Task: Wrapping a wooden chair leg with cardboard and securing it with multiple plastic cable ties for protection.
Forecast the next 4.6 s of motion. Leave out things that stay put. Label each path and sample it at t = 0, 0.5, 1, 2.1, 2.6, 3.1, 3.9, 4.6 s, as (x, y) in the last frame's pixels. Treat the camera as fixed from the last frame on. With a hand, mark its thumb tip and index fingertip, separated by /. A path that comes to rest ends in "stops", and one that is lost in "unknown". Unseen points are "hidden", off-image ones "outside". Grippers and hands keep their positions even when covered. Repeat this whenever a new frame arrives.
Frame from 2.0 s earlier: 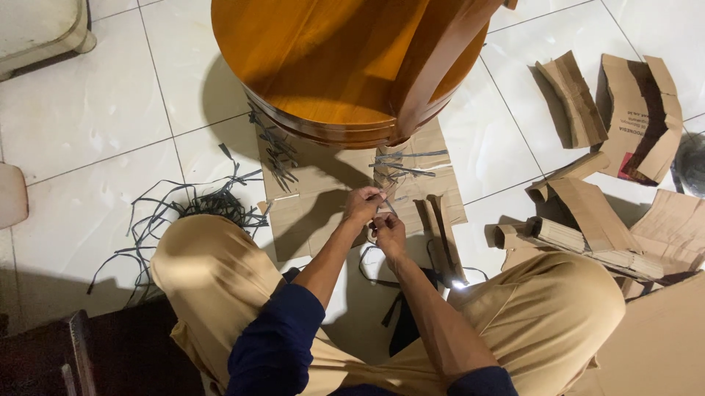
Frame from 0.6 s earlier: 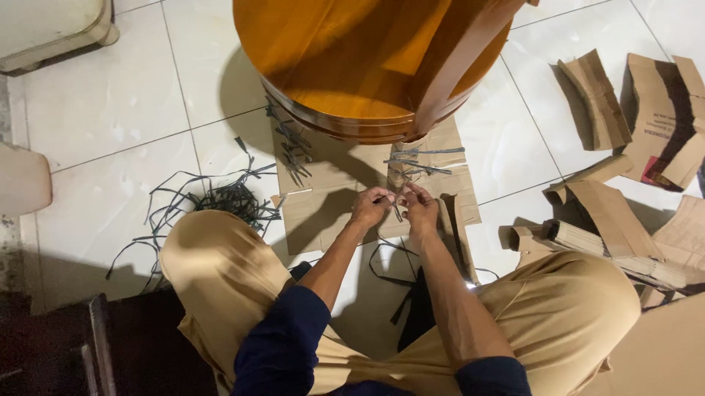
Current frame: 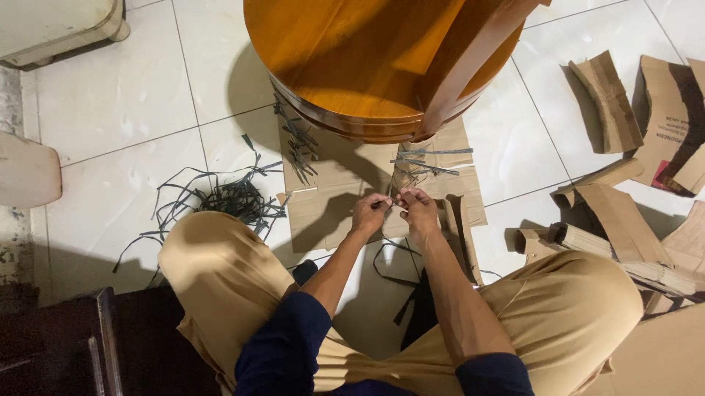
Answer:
black plastic tie: (394, 204) (398, 209) (398, 204) (399, 194) (399, 192) (393, 188) (403, 182) (405, 190)
left hand: (391, 202)/(390, 199) (396, 217)/(398, 212) (397, 212)/(397, 214) (394, 189)/(394, 199) (396, 191)/(391, 194) (386, 180)/(386, 183) (384, 178)/(387, 184) (397, 188)/(397, 189)
right hand: (403, 190)/(406, 191) (399, 195)/(399, 193) (399, 195)/(402, 193) (406, 193)/(405, 191) (404, 194)/(406, 190) (408, 197)/(410, 197) (422, 179)/(420, 185) (420, 191)/(419, 195)

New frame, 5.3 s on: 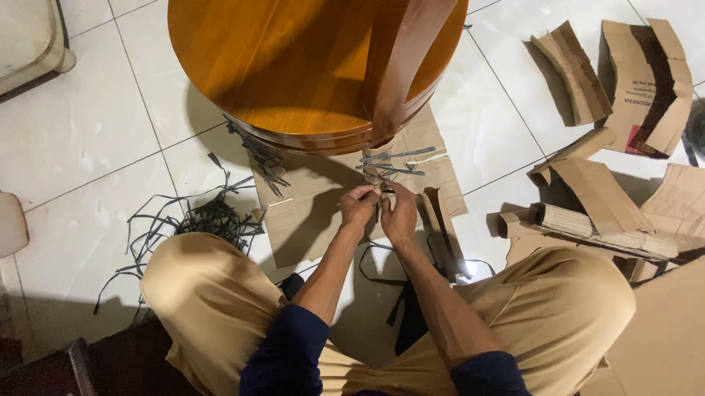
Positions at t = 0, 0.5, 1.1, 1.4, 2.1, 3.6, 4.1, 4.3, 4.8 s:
black plastic tie: hidden hidden hidden hidden hidden hidden (236, 251) (255, 254) (362, 224)
left hand: (379, 190)/(375, 187) (377, 192)/(375, 189) (379, 194)/(378, 190) (378, 193)/(375, 191) (373, 195)/(373, 189) (332, 216)/(323, 209) (270, 238)/(255, 239) (280, 237)/(267, 240) (355, 244)/(361, 238)
right hand: (388, 196)/(387, 186) (385, 194)/(381, 195) (385, 190)/(382, 189) (382, 192)/(378, 189) (382, 189)/(379, 189) (389, 210)/(389, 211) (355, 231)/(357, 231) (354, 233)/(356, 234) (364, 223)/(361, 223)

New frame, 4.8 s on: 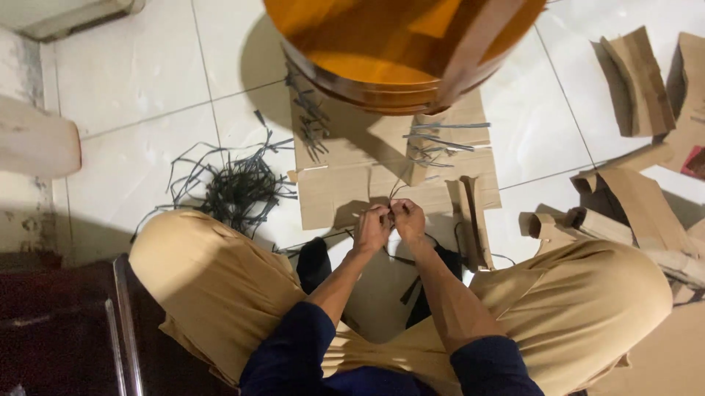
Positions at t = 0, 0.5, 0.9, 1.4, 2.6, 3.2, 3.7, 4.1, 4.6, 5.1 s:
black plastic tie: (392, 200) (429, 186) (417, 170) (407, 176) (391, 186) (393, 185) (401, 186) stops
left hand: (385, 218)/(391, 213) (405, 203)/(406, 191) (394, 169)/(394, 166) (385, 169)/(390, 174) (386, 189)/(389, 190) (385, 191)/(388, 194) (389, 193)/(393, 194) (386, 203)/(389, 204) (398, 207)/(400, 211) (398, 194)/(402, 187)
right hand: (394, 200)/(391, 200) (449, 196)/(447, 196) (436, 163)/(432, 159) (431, 174)/(428, 177) (397, 199)/(397, 198) (400, 193)/(397, 195) (414, 191)/(408, 191) (419, 189)/(420, 181) (400, 206)/(399, 197) (405, 210)/(400, 196)

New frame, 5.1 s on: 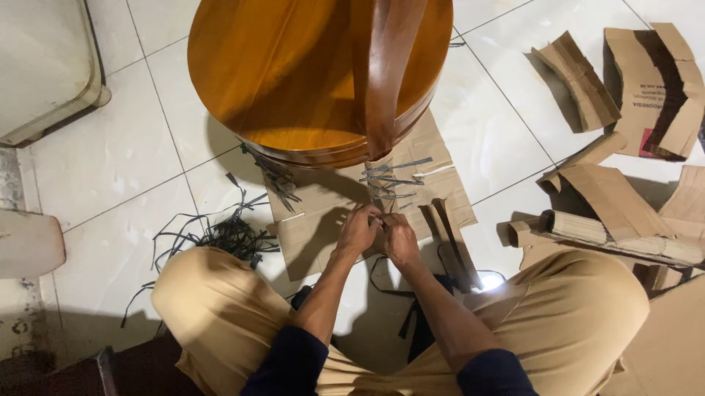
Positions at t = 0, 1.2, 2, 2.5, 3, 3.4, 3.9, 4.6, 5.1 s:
black plastic tie: (378, 215) (385, 202) (385, 211) (387, 205) (391, 201) (386, 198) (385, 200) stops
left hand: (376, 220)/(378, 213) (380, 212)/(378, 215) (364, 205)/(369, 203) (354, 207)/(361, 209) (381, 205)/(380, 205) (377, 206)/(377, 206) (379, 209)/(378, 208) (381, 203)/(380, 204) (384, 202)/(381, 205)
right hand: (385, 234)/(379, 222) (390, 217)/(389, 210) (405, 195)/(398, 203) (412, 191)/(408, 197) (412, 191)/(410, 195) (400, 205)/(404, 194) (393, 205)/(396, 196) (388, 206)/(384, 211) (385, 208)/(384, 212)

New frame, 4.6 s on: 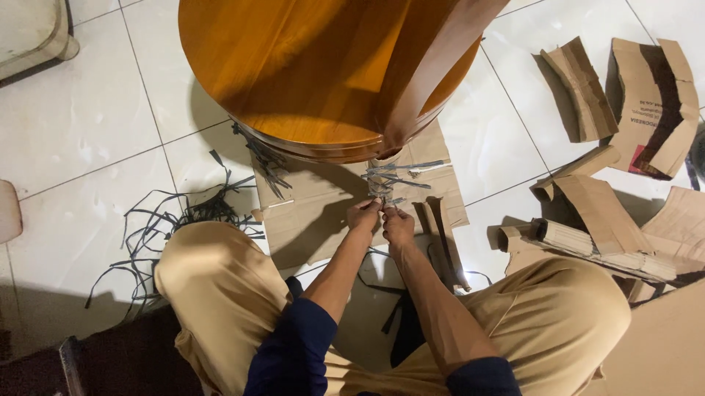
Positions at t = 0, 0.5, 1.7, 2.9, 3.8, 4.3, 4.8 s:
left hand: (380, 200)/(378, 201) (382, 200)/(378, 202) (381, 204)/(373, 203) (362, 202)/(361, 200) (277, 235)/(264, 232) (267, 235)/(246, 234) (277, 241)/(260, 236)
right hand: (388, 207)/(383, 211) (386, 208)/(384, 212) (390, 203)/(387, 208) (393, 197)/(391, 202) (355, 242)/(356, 245) (354, 246)/(352, 251) (353, 245)/(352, 249)

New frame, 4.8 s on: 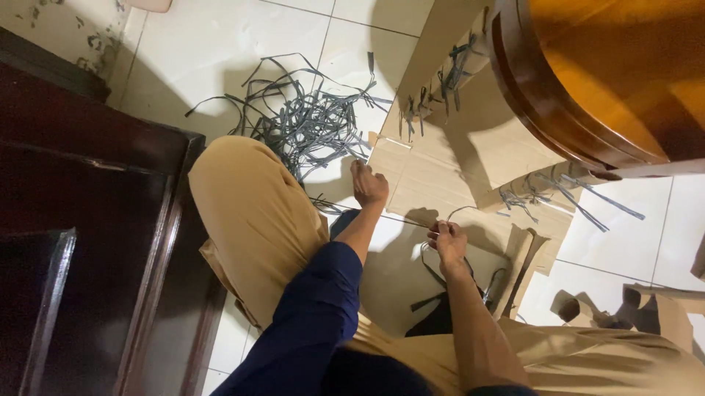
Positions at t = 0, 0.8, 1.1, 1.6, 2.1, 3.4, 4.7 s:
black plastic tie: (359, 158) (446, 191) (451, 204) (447, 214) (466, 217) (479, 224) (461, 220)
left hand: (376, 176)/(362, 163) (443, 245)/(456, 231) (448, 254)/(456, 248) (443, 204)/(440, 208) (448, 228)/(450, 231) (452, 231)/(447, 233) (447, 211)/(448, 210)
right hand: (443, 221)/(438, 224) (486, 214)/(470, 218) (472, 216)/(469, 218) (455, 226)/(457, 224) (482, 229)/(481, 227) (545, 251)/(539, 248) (502, 232)/(502, 231)

